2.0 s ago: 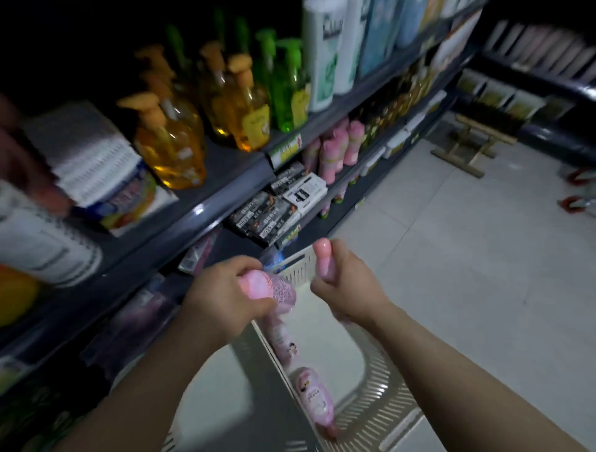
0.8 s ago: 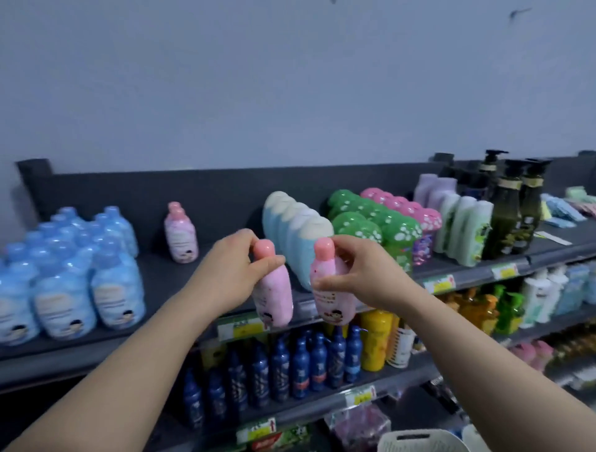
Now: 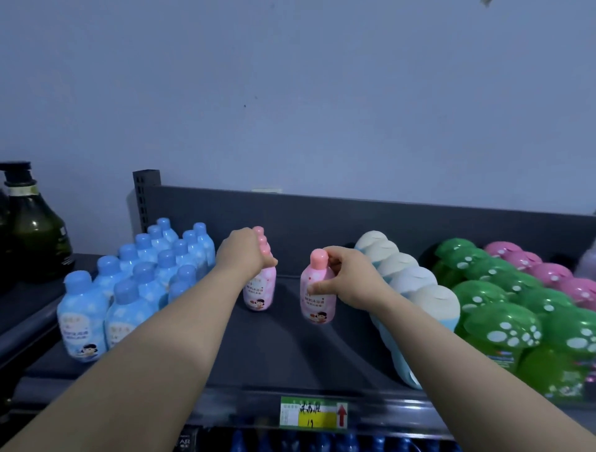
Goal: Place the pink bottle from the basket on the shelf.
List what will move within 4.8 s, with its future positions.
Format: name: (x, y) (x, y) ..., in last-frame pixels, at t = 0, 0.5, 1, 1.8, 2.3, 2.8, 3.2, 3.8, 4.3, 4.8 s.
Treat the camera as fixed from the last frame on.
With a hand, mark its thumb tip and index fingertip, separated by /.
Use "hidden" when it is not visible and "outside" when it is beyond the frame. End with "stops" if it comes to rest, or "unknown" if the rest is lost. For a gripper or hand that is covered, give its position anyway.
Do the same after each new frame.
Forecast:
small pink bottle: (260, 284) (255, 282) (240, 275) hidden hidden hidden hidden hidden hidden hidden
small pink bottle: (318, 292) (307, 294) (270, 296) (267, 289) stops
left hand: (266, 254)/(257, 252) (262, 254)/(249, 254) (235, 246)/(222, 241) (279, 298)/(270, 283) outside outside outside outside outside outside
right hand: (311, 290)/(316, 271) (296, 291)/(304, 272) (248, 293)/(254, 273) (306, 306)/(323, 273) outside outside outside outside outside outside

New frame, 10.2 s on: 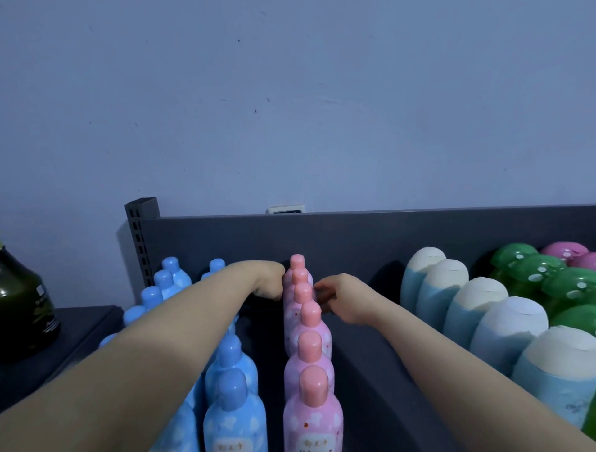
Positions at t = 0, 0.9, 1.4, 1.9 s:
left hand: (275, 295)/(273, 296) (253, 372)/(251, 361) (230, 390)/(224, 342) (70, 431)/(89, 357)
right hand: (337, 302)/(316, 305) (337, 316)/(338, 334) (379, 398)/(368, 385) (240, 402)/(225, 347)

